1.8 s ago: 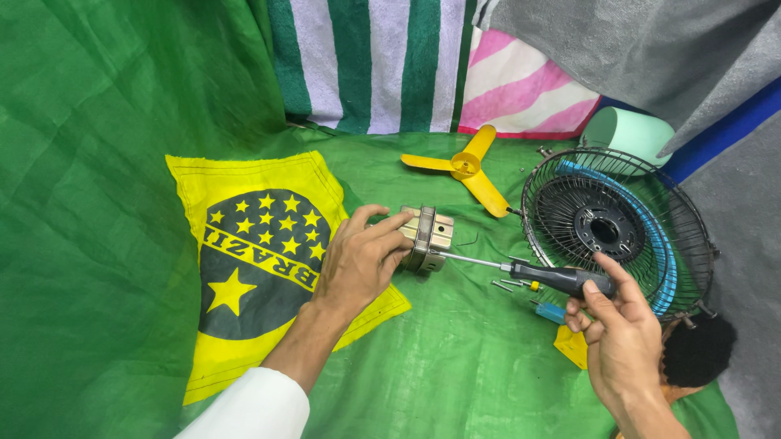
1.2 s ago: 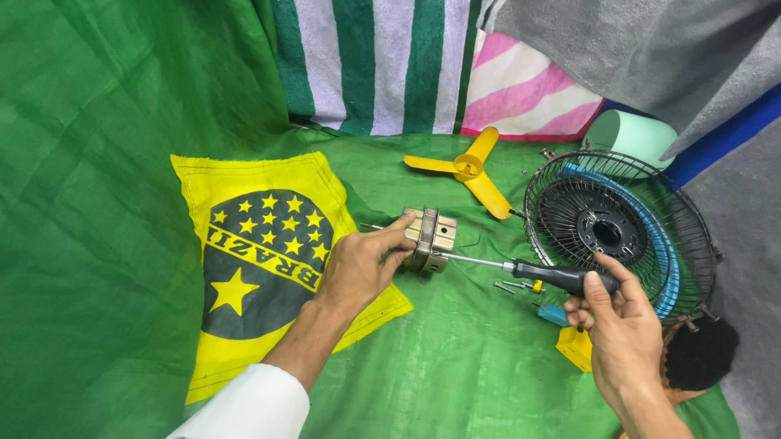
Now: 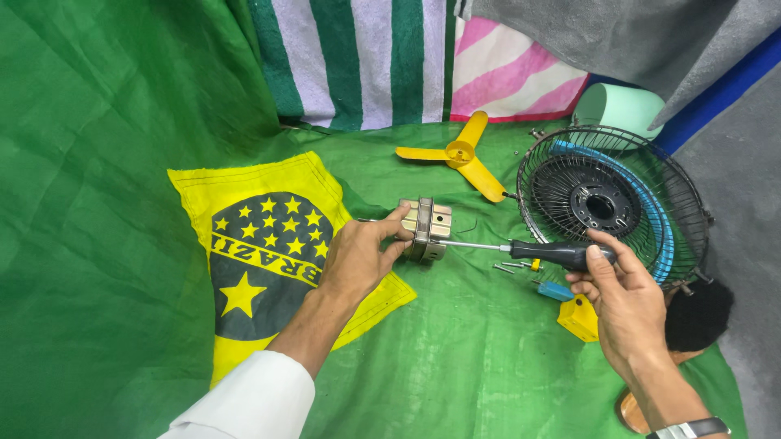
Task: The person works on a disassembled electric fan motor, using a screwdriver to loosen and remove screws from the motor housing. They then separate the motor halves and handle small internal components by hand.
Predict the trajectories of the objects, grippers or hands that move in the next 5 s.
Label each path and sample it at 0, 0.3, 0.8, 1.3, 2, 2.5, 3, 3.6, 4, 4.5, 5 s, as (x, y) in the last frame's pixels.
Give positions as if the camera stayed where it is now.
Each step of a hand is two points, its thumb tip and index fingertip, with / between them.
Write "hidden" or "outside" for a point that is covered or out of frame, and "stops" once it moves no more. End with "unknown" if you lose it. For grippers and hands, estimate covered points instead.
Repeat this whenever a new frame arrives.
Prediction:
right hand: (595, 253)/(587, 235) (589, 251)/(584, 233) (578, 258)/(578, 231) (584, 258)/(595, 227) (591, 259)/(594, 237) (585, 257)/(589, 236) (592, 260)/(588, 238) (585, 266)/(589, 232) (586, 268)/(593, 237) (592, 265)/(598, 234) (591, 260)/(601, 225)

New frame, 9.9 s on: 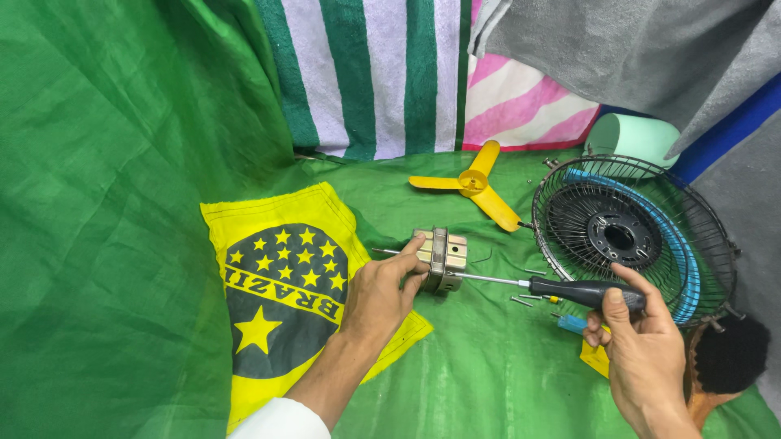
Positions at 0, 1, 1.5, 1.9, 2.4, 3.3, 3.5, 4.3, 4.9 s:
right hand: (611, 291)/(614, 267) (616, 295)/(618, 273) (615, 296)/(616, 273) (617, 289)/(613, 273) (621, 296)/(620, 272) (606, 299)/(613, 279) (603, 298)/(608, 282) (611, 301)/(615, 272) (614, 287)/(615, 266)

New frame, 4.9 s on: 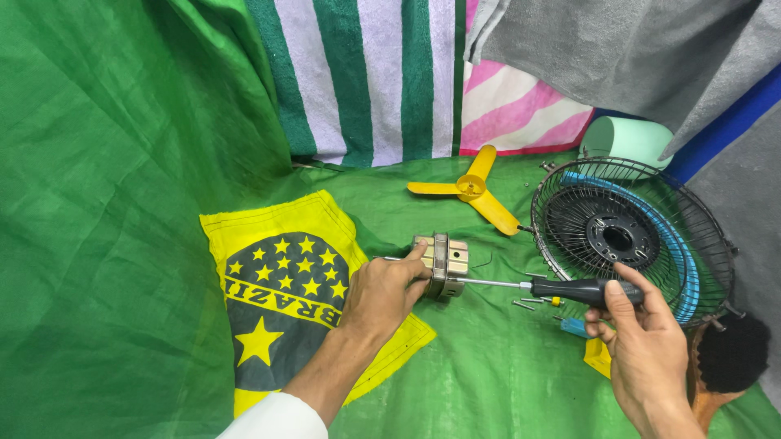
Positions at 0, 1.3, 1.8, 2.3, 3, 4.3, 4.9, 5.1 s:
right hand: (613, 287)/(614, 266) (609, 291)/(611, 268) (613, 293)/(602, 282) (617, 301)/(609, 286) (621, 287)/(609, 273) (617, 300)/(612, 282) (602, 291)/(596, 284) (607, 303)/(599, 286)

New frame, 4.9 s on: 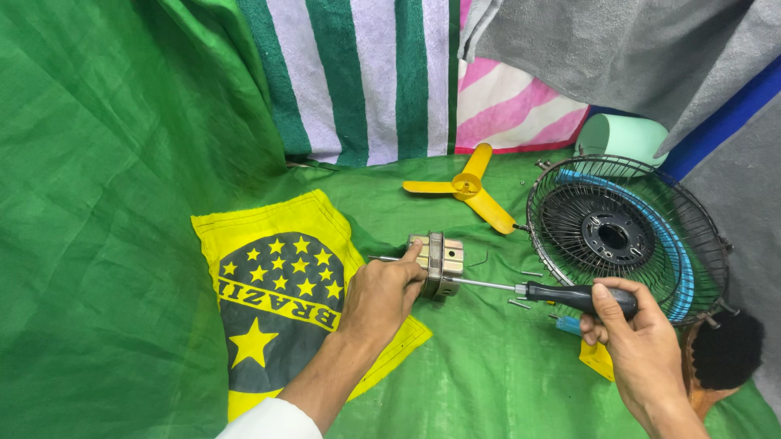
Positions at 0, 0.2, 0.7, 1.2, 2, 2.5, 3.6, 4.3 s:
right hand: (598, 288)/(593, 282) (603, 300)/(596, 283) (598, 296)/(587, 296) (595, 299)/(597, 271) (592, 275)/(583, 292) (596, 294)/(594, 275) (592, 294)/(585, 283) (583, 295)/(575, 281)

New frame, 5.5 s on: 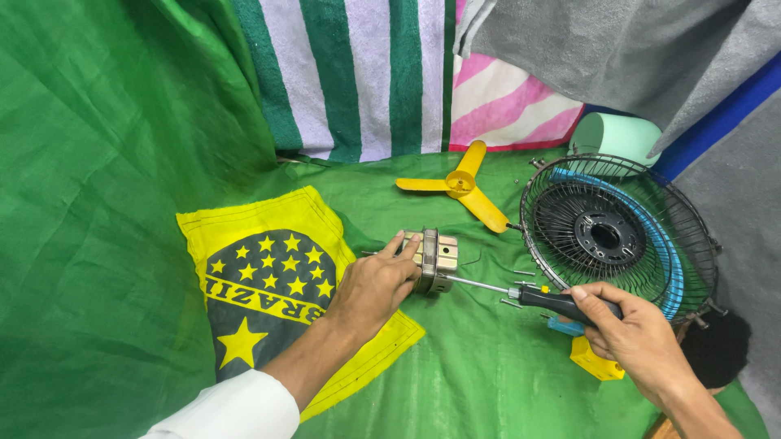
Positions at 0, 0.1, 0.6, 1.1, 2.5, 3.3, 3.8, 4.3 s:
black-handled screwdriver: (544, 301) (542, 304) (543, 298) (544, 295) (554, 316) (512, 315) (504, 317) (504, 317)
left hand: (409, 286)/(412, 277) (409, 286)/(413, 275) (409, 285)/(413, 274) (410, 286)/(413, 276) (415, 277)/(415, 269) (410, 280)/(415, 247) (407, 280)/(407, 270) (412, 289)/(410, 270)
right hand: (578, 296)/(566, 304) (576, 293)/(565, 312) (574, 301)/(570, 294) (575, 291)/(565, 292) (573, 346)/(571, 326) (520, 330)/(537, 314) (523, 294)/(517, 279) (514, 298)/(509, 286)

